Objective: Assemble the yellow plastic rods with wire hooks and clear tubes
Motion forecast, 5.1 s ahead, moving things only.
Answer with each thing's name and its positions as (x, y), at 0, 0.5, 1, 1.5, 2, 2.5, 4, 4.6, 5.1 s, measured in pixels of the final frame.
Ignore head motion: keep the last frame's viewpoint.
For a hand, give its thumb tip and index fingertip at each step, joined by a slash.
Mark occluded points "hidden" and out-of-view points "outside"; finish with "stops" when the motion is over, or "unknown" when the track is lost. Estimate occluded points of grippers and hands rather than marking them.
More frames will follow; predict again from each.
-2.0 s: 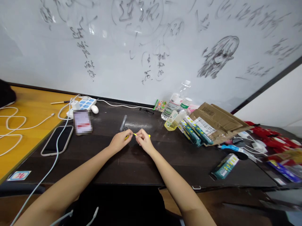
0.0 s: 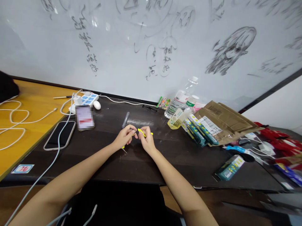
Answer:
long yellow rod with wire hook: (125, 143) (125, 143) (124, 144) (124, 144) (124, 144) (127, 137) stops

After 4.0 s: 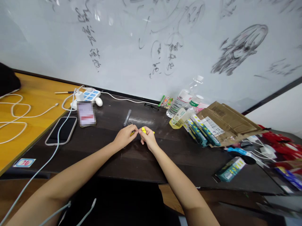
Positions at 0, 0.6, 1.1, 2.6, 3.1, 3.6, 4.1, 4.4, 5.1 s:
long yellow rod with wire hook: (131, 134) (131, 134) (131, 135) (124, 146) (126, 144) (127, 143) stops

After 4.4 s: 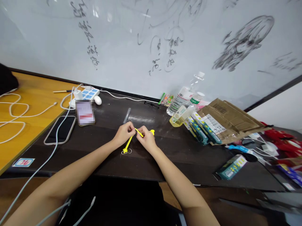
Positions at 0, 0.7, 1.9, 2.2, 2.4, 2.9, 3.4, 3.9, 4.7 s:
long yellow rod with wire hook: (129, 142) (129, 142) (130, 138) (129, 139) (127, 139) (128, 140) (126, 134) (118, 127) (125, 138)
short yellow plastic tip: (140, 133) (140, 133) (141, 130) (142, 130) (142, 130) (139, 130) (134, 120) (118, 111) (136, 124)
clear plastic tube: (127, 115) (127, 115) (127, 115) (127, 115) (127, 115) (127, 115) (127, 115) (127, 115) (148, 119)
left hand: (134, 131)/(133, 132) (137, 130)/(134, 130) (138, 130)/(135, 127) (139, 130)/(137, 129) (138, 129)/(137, 130) (137, 130)/(140, 134) (132, 121)/(134, 125) (120, 115)/(121, 117) (135, 127)/(135, 131)
right hand: (138, 134)/(139, 134) (140, 133)/(138, 135) (139, 131)/(138, 130) (139, 130)/(139, 131) (140, 130)/(140, 132) (146, 128)/(142, 122) (160, 123)/(159, 117) (128, 130)/(126, 125) (144, 123)/(144, 120)

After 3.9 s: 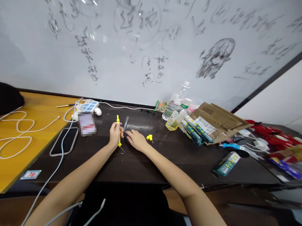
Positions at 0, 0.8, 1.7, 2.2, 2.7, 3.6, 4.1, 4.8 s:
long yellow rod with wire hook: (119, 134) (125, 144) (125, 145) (127, 144) (126, 144) (129, 143) (130, 143) (134, 140)
short yellow plastic tip: (118, 119) (135, 131) (136, 133) (140, 133) (140, 133) (142, 132) (142, 132) (146, 131)
clear plastic tube: (126, 124) (145, 125) (147, 125) (146, 127) (147, 127) (147, 127) (146, 127) (149, 127)
left hand: (120, 123)/(121, 125) (134, 133)/(135, 137) (135, 135)/(134, 136) (135, 136)/(136, 130) (134, 135)/(135, 129) (132, 139)/(135, 128) (136, 138)/(137, 127) (137, 137)/(136, 136)
right hand: (128, 136)/(126, 133) (142, 129)/(142, 126) (138, 133)/(138, 129) (138, 134)/(138, 131) (136, 135)/(138, 133) (137, 135)/(138, 133) (134, 138)/(136, 136) (138, 134)/(139, 133)

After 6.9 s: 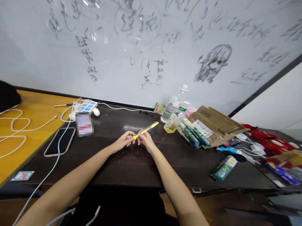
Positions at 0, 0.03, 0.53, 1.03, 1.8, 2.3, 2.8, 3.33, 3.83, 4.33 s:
long yellow rod with wire hook: (141, 134) (141, 134) (141, 134) (140, 135) (139, 134) (131, 128) (131, 130) stops
short yellow plastic tip: (154, 125) (154, 125) (154, 125) (154, 125) (153, 130) (145, 123) (145, 132) stops
clear plastic tube: (147, 129) (147, 129) (147, 130) (146, 130) (146, 131) (138, 125) (138, 132) stops
left hand: (135, 138)/(135, 136) (135, 138)/(135, 136) (135, 138)/(134, 136) (135, 139)/(134, 135) (133, 136)/(133, 137) (124, 129)/(124, 133) unknown
right hand: (138, 134)/(139, 134) (138, 134)/(139, 134) (138, 134)/(137, 135) (136, 136)/(136, 137) (135, 141)/(133, 136) (149, 142)/(151, 139) (153, 131)/(152, 132) (152, 128)/(155, 132) stops

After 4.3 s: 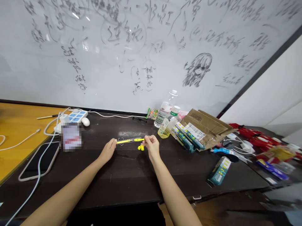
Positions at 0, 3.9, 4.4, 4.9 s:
yellow plastic end cap: (141, 148) (143, 137) stops
right hand: (146, 136)/(148, 140) (143, 139)/(144, 135) stops

